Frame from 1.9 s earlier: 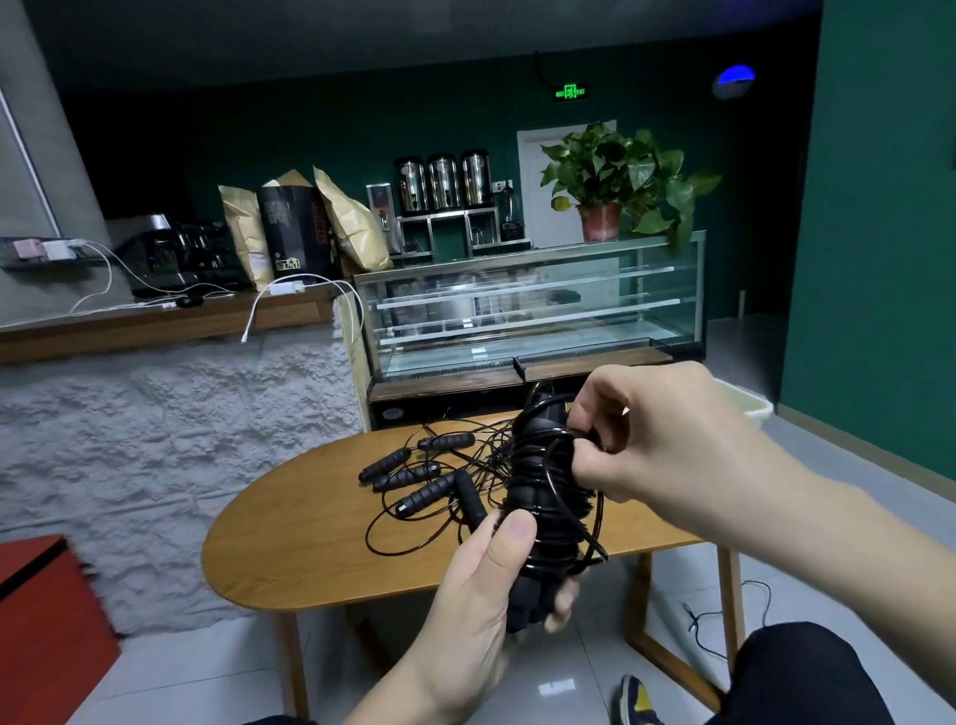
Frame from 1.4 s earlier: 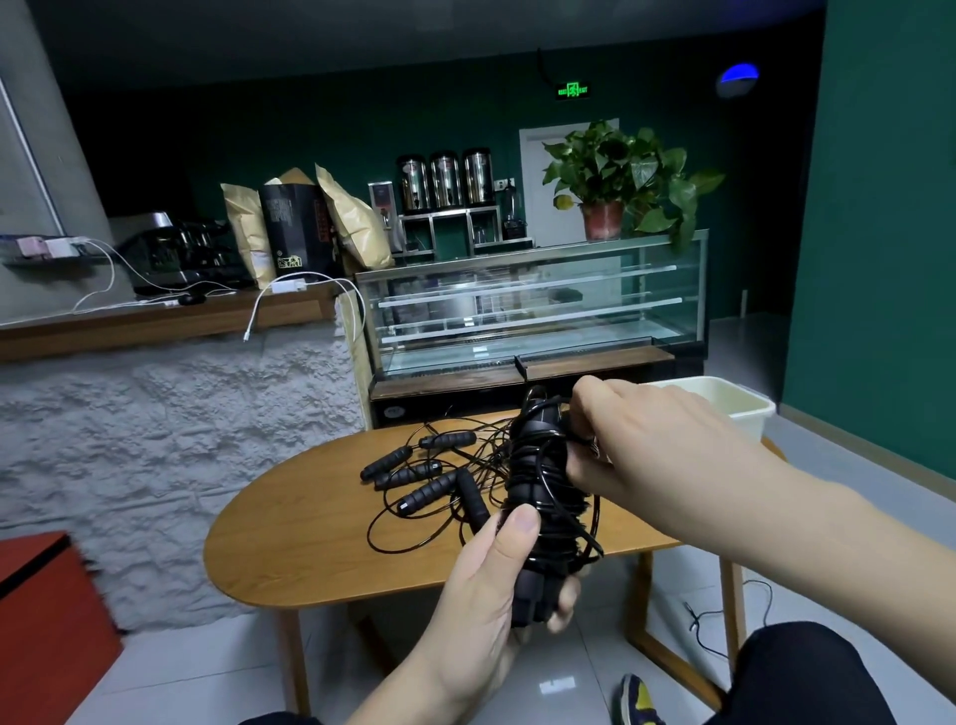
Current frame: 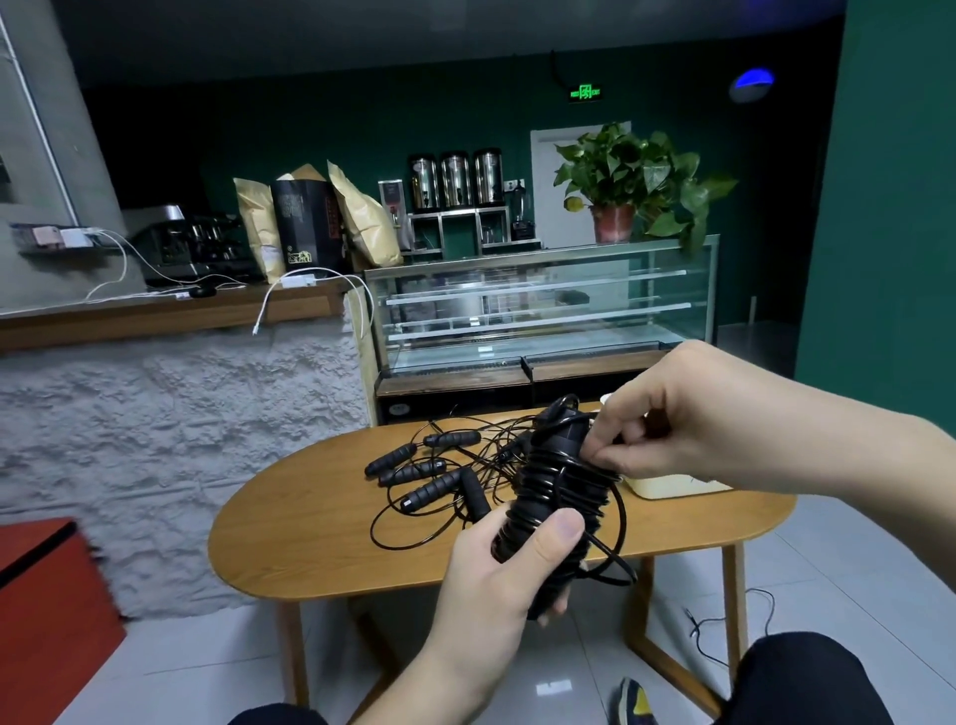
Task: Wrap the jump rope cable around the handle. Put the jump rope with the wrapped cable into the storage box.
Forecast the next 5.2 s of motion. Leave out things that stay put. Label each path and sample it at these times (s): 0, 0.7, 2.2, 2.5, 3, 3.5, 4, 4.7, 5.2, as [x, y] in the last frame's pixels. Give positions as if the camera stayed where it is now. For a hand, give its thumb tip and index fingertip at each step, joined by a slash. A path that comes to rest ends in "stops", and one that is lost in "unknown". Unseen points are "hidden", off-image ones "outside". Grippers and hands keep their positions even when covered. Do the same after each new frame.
black jump rope: [556, 501] [555, 500] [542, 485] [544, 456] [570, 405] [645, 366] [655, 419] [645, 452] [639, 433]
left hand: [580, 520]/[577, 548] [580, 511]/[563, 550] [539, 478]/[577, 521] [532, 441]/[579, 483] [564, 402]/[592, 413] [649, 352]/[648, 386] [648, 412]/[631, 415] [642, 418]/[630, 427] [606, 386]/[612, 393]
right hand: [593, 459]/[589, 465] [578, 467]/[582, 477] [554, 408]/[546, 396] [559, 368]/[563, 363] [601, 357]/[600, 365] [649, 357]/[651, 362] [656, 412]/[661, 415] [645, 453]/[646, 461] [637, 420]/[659, 427]

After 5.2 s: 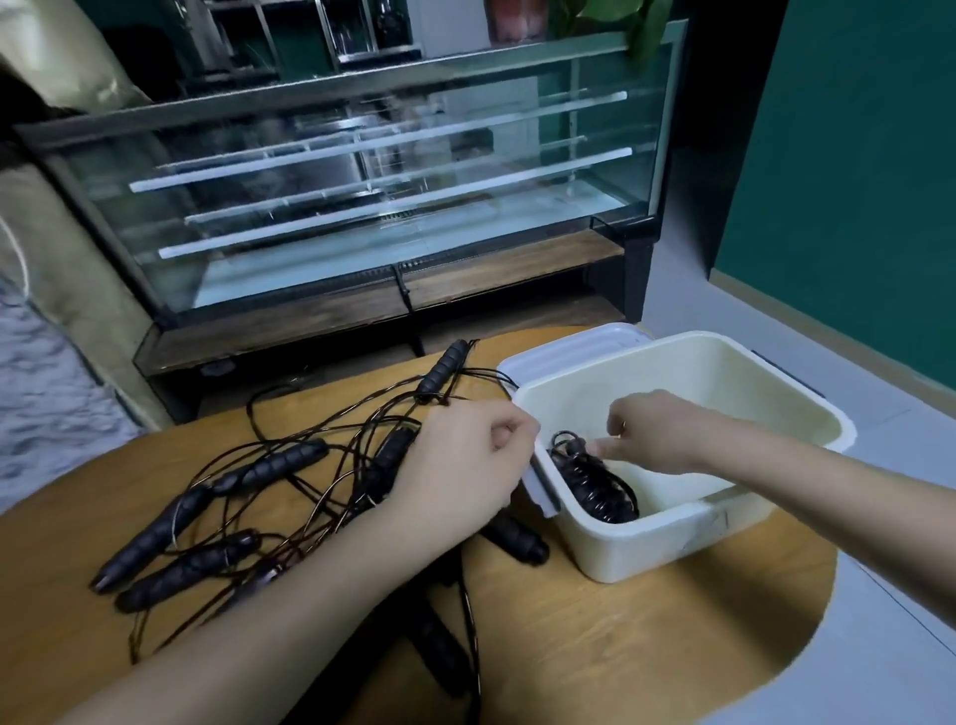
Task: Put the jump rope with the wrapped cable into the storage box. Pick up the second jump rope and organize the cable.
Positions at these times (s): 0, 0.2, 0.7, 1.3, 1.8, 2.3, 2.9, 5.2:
black jump rope: [436, 646] [436, 646] [436, 646] [304, 580] [333, 615] [304, 689] [127, 664] [120, 702]
left hand: [528, 421]/[541, 435] [413, 518]/[425, 534] [191, 666]/[197, 617] [163, 644]/[177, 604] [197, 690]/[182, 635] [174, 673]/[193, 655] [82, 698]/[81, 687] unknown
right hand: [586, 444]/[623, 443] [539, 401]/[547, 415] [297, 643]/[318, 656] [234, 646]/[260, 640] [256, 707]/[295, 704] outside [382, 540]/[422, 518] [236, 624]/[243, 607]

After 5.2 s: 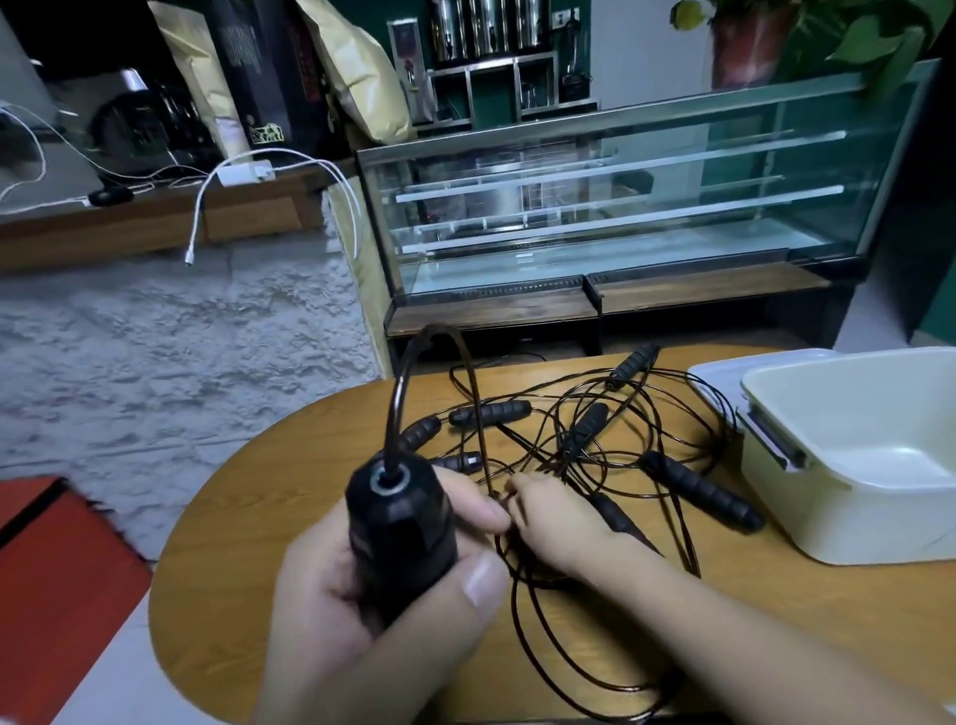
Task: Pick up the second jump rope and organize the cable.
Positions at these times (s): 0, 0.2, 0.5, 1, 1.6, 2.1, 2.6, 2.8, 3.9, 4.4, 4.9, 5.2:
black jump rope: [406, 538] [433, 503] [537, 426] [536, 372] [523, 257] [464, 100] [452, 207] [479, 200] [491, 194] [491, 63] [436, 18] [278, 94]
right hand: [505, 498]/[502, 492] [536, 423]/[536, 447] [577, 335]/[559, 377] [628, 311]/[601, 314] [570, 354]/[571, 314] [612, 306]/[620, 337] [592, 98]/[600, 140] [572, 20]/[578, 55] outside/[536, 2] [557, 282]/[510, 202] [461, 336]/[462, 372] [484, 218]/[473, 251]

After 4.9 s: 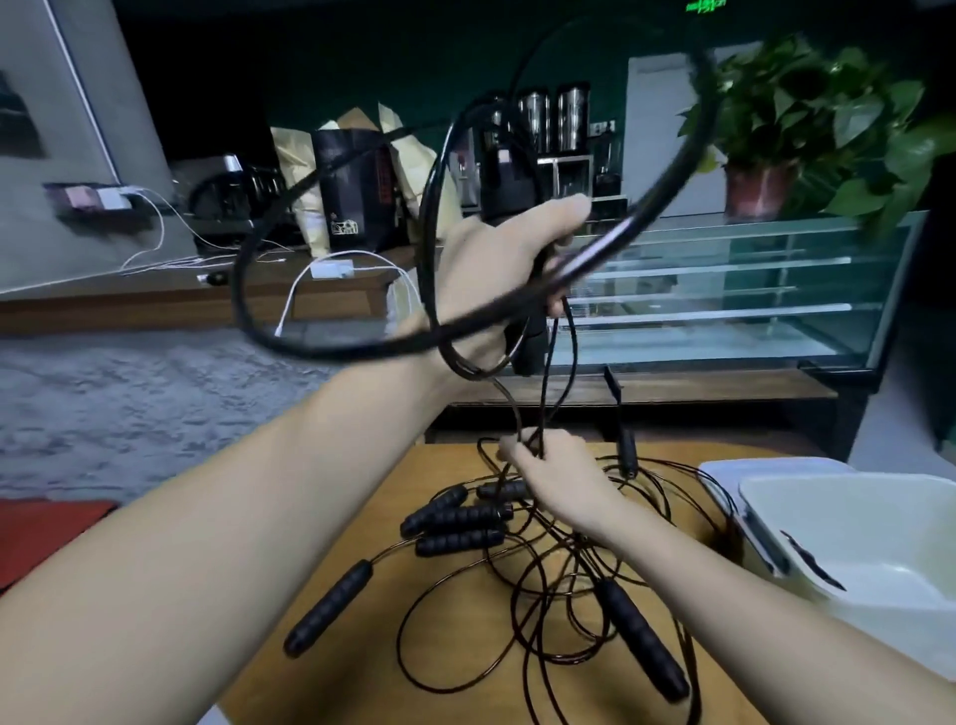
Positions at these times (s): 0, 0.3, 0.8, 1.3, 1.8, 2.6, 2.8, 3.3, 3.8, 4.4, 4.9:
black jump rope: [512, 247] [405, 277] [406, 378] [513, 393] [545, 373] [605, 441] [563, 391] [478, 424] [423, 438] outside outside
left hand: [582, 211]/[561, 248] [462, 257]/[450, 269] [471, 369]/[452, 341] [558, 392]/[525, 358] [583, 367]/[577, 367] [670, 464]/[646, 460] [637, 394]/[616, 406] [537, 414]/[512, 423] [476, 427]/[451, 442] outside outside
right hand: [504, 436]/[502, 464] [529, 354]/[519, 376] [502, 259]/[497, 268] [556, 209]/[541, 236] [679, 296]/[652, 299] [634, 336]/[617, 348] [675, 367]/[597, 398] [487, 647]/[498, 598] [463, 648]/[462, 621] outside outside

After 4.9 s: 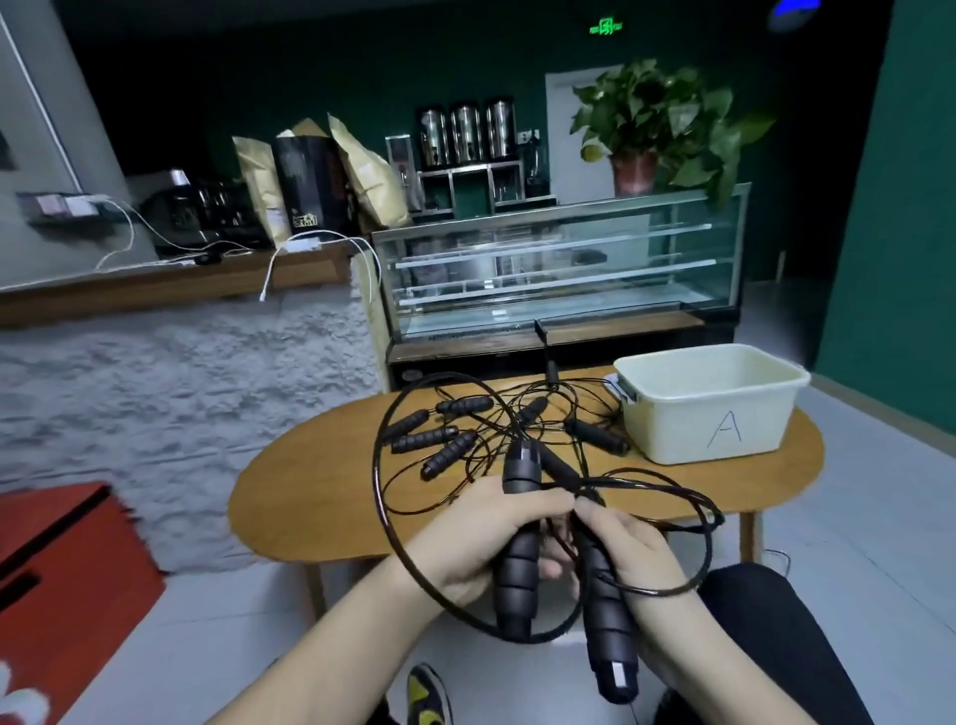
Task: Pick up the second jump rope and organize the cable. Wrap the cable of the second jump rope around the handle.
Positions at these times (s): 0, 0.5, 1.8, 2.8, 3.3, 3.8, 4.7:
black jump rope: [560, 561] [565, 593] [564, 515] [539, 444] [536, 434] [532, 427] [500, 373]
left hand: [578, 498]/[570, 508] [557, 520]/[528, 500] [591, 508]/[604, 454] [569, 431]/[598, 437] [598, 470]/[605, 433] [586, 455]/[607, 411] [524, 432]/[504, 433]
right hand: [574, 503]/[560, 531] [561, 535]/[546, 566] [588, 433]/[568, 432] [565, 350]/[537, 378] [556, 351]/[522, 371] [581, 346]/[574, 275] [544, 400]/[551, 404]

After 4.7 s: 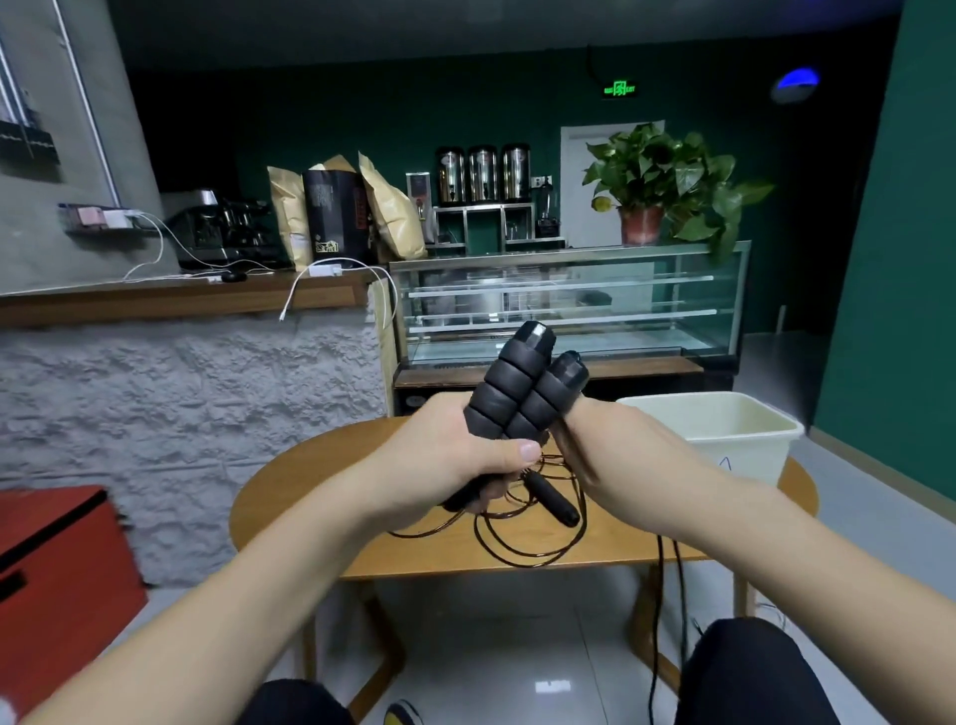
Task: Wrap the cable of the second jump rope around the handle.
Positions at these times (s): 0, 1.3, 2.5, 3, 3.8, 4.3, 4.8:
black jump rope: [515, 404] [528, 366] [547, 451] [551, 399] [561, 457] [552, 382] [538, 426]
left hand: [535, 458]/[516, 457] [479, 396]/[524, 326] [503, 416]/[538, 380] [500, 395]/[524, 362] [514, 412]/[535, 392] [472, 396]/[499, 356] [492, 416]/[503, 400]
right hand: [553, 431]/[559, 435] [540, 425]/[523, 454] [565, 405]/[541, 408] [541, 449]/[529, 484] [579, 396]/[560, 390] [520, 493]/[524, 514] [561, 446]/[564, 451]

